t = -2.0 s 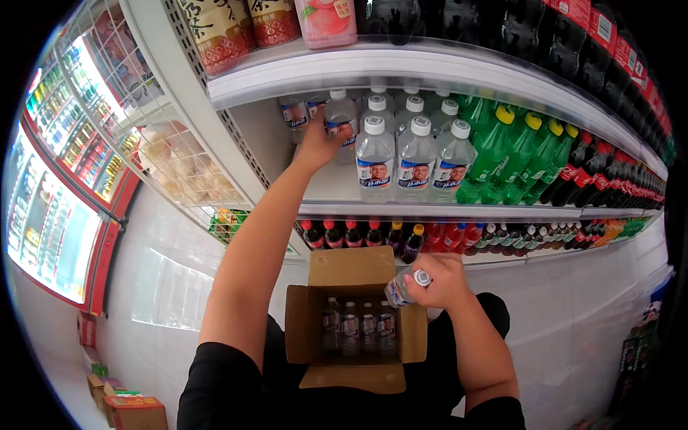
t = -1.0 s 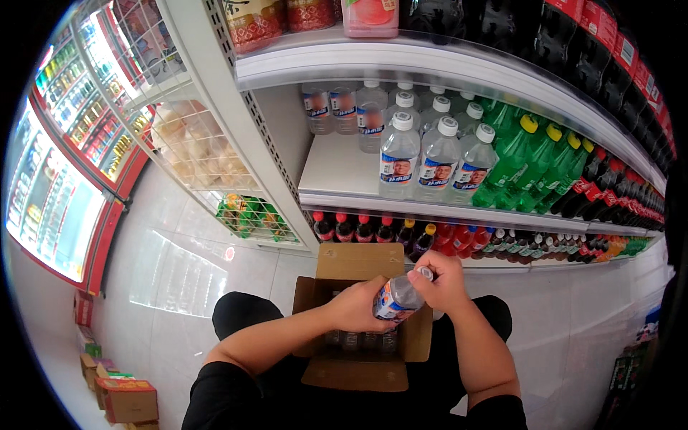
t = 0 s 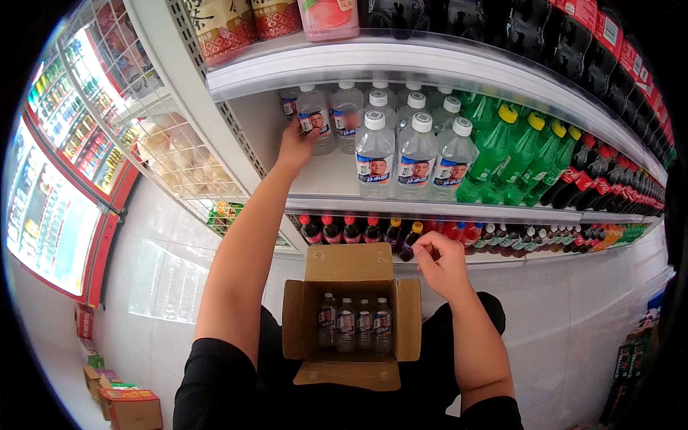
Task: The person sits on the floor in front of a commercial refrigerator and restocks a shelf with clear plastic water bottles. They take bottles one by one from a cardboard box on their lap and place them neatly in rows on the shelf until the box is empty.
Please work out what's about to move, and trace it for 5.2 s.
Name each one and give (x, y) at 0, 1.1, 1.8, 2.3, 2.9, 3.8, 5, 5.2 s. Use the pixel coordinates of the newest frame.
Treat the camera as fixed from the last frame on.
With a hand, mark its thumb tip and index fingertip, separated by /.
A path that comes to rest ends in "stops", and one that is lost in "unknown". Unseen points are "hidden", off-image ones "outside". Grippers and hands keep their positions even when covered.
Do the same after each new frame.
clear water bottle with blue label: (346, 325) (346, 325) (344, 328) (351, 326) (344, 326) (284, 148) (303, 117) (291, 117)
left hand: (318, 129)/(314, 119) (325, 292)/(320, 277) (327, 298)/(326, 283) (330, 300)/(328, 284) (328, 293)/(329, 279) (312, 258)/(309, 247) (321, 264)/(315, 257) (319, 265)/(318, 254)
right hand: (416, 248)/(418, 250) (365, 331)/(366, 322) (333, 328)/(344, 305) (337, 324)/(343, 304) (335, 321)/(332, 303) (277, 146)/(281, 118) (296, 126)/(286, 94) (290, 146)/(283, 117)

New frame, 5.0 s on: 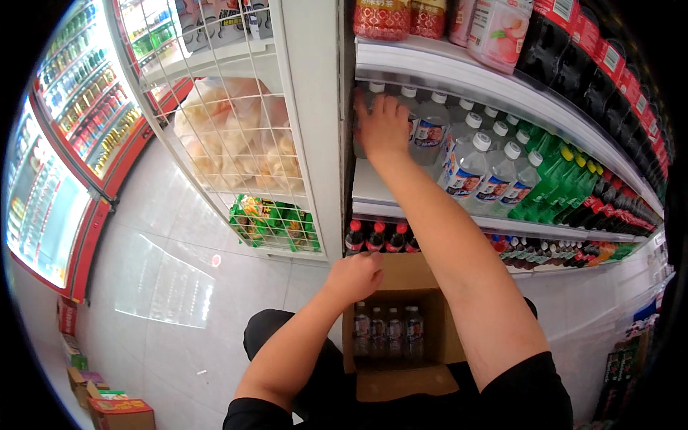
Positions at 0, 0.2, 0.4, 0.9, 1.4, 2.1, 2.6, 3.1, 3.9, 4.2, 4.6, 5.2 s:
clear water bottle with blue label: (414, 330) (414, 330) (414, 330) (396, 335) (402, 329) (409, 320) (416, 331) (405, 338) (381, 185) (403, 152) (413, 139) (426, 145)
left hand: (380, 272)/(372, 266) (377, 274)/(374, 263) (374, 278)/(373, 264) (376, 281)/(371, 271) (374, 284)/(371, 272) (378, 287)/(376, 275) (380, 295)/(381, 281) (394, 338)/(402, 311) (382, 200)/(369, 174) (408, 170)/(395, 140) (402, 165)/(392, 159) (385, 337)/(377, 323)
right hand: (360, 128)/(360, 93) (361, 148)/(362, 116) (369, 262)/(378, 260) (382, 326)/(387, 309) (390, 323)/(391, 313) (399, 331)/(401, 325) (405, 345)/(406, 333) (419, 341)/(416, 328) (446, 283)/(436, 280) (440, 285)/(432, 280) (437, 297)/(429, 286) (428, 311)/(428, 298)

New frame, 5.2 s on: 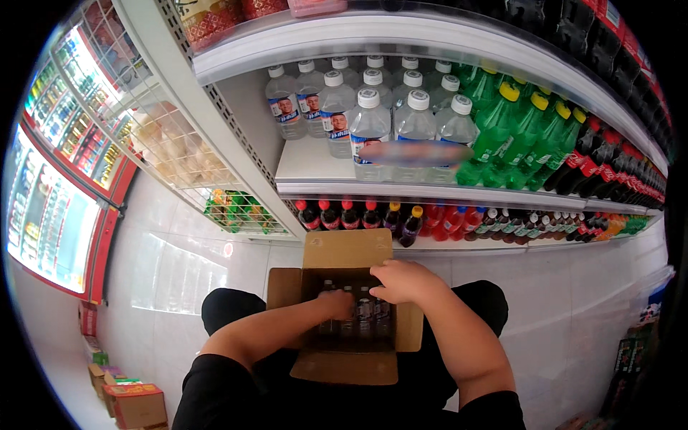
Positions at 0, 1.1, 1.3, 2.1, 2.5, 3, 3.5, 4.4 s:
clear water bottle with blue label: (328, 309) (345, 305) (341, 297) (297, 116) stops
left hand: (350, 316)/(345, 302) (356, 307)/(353, 285) (344, 288)/(341, 263) (313, 120)/(301, 83) (312, 154)/(283, 119) (373, 305)/(374, 292) (351, 309)/(343, 294) (356, 298)/(339, 288)

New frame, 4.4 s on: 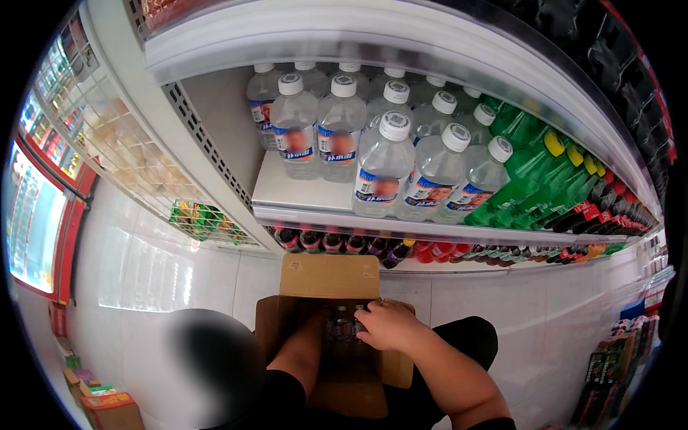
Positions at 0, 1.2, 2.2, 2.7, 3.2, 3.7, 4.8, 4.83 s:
clear water bottle with blue label: (342, 328) (317, 350) (326, 380) (245, 229) (257, 141) (253, 132) (258, 128) (258, 128)
left hand: (331, 313)/(313, 301) (324, 348)/(321, 335) (323, 368)/(310, 354) (239, 212)/(209, 208) (258, 114)/(231, 112) (277, 186)/(258, 147) (321, 339)/(321, 320) (322, 339)/(321, 321)
right hand: (361, 335)/(364, 318) (353, 334)/(356, 317) (352, 332)/(355, 315) (355, 330)/(358, 314) (355, 330)/(358, 313) (356, 330)/(359, 313) (346, 328)/(351, 318) (346, 327)/(351, 317)

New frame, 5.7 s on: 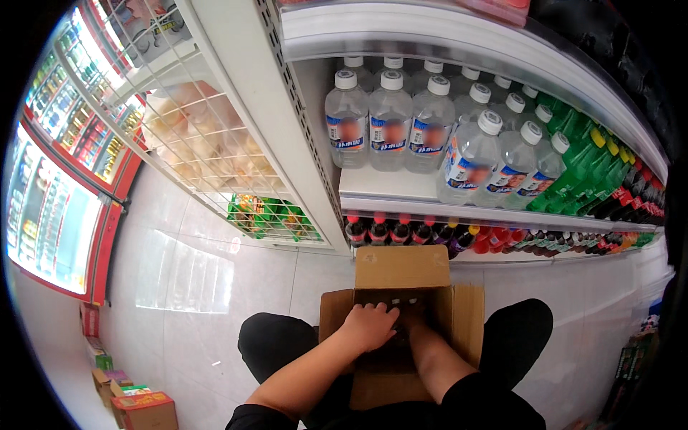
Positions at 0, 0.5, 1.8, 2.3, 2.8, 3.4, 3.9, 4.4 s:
clear water bottle with blue label: (397, 321) (397, 321) (388, 331) (419, 307) (419, 303) (408, 158) (432, 155) (432, 155)
clear water bottle with blue label: (413, 320) (413, 319) (403, 339) (428, 327) (440, 322) (440, 314) (439, 316) (425, 297)
left hand: (390, 332)/(394, 310) (392, 335)/(396, 313) (393, 308)/(386, 294) (423, 319)/(416, 285) (422, 323)/(406, 287) (412, 174)/(395, 134) (412, 199)/(390, 168) (420, 308)/(410, 270)
right hand: (391, 320)/(407, 300) (391, 321)/(404, 300) (385, 342)/(377, 308) (424, 295)/(428, 275) (443, 277)/(433, 277) (453, 265)/(440, 268) (449, 271)/(438, 273) (447, 290)/(440, 261)

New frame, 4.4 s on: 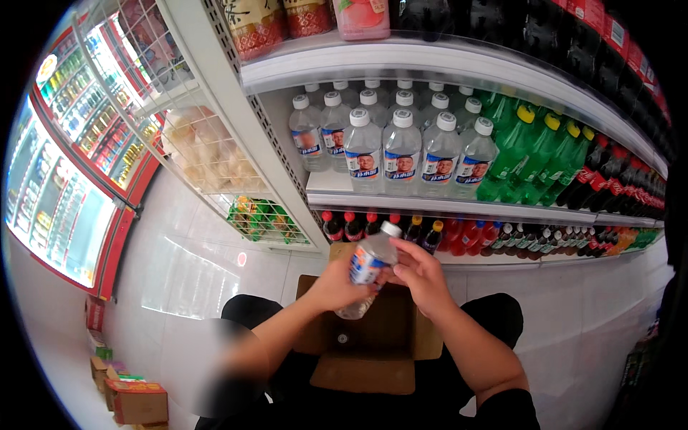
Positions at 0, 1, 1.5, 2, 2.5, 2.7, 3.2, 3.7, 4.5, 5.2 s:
clear water bottle with blue label: (368, 271) (329, 153) stops
clear water bottle with blue label: (343, 339) (343, 339) (343, 339) (345, 338) (345, 339) (351, 339) (358, 298) (314, 241) (276, 174) (300, 153)
left hand: (374, 289)/(367, 255) (332, 164)/(325, 137) (351, 245)/(353, 218) (342, 286)/(334, 272) (338, 288)/(331, 272) (344, 292)/(347, 270) (356, 332)/(379, 283) (301, 255)/(332, 235) (294, 180)/(274, 165) (295, 175)/(286, 161)
right hand: (395, 270)/(389, 245) (396, 268)/(394, 260) (386, 297)/(386, 287) (354, 355)/(350, 342) (336, 346)/(341, 342) (348, 347)/(351, 343) (406, 266)/(391, 269) (436, 231)/(428, 228) (430, 258)/(436, 245) (424, 263)/(428, 249)

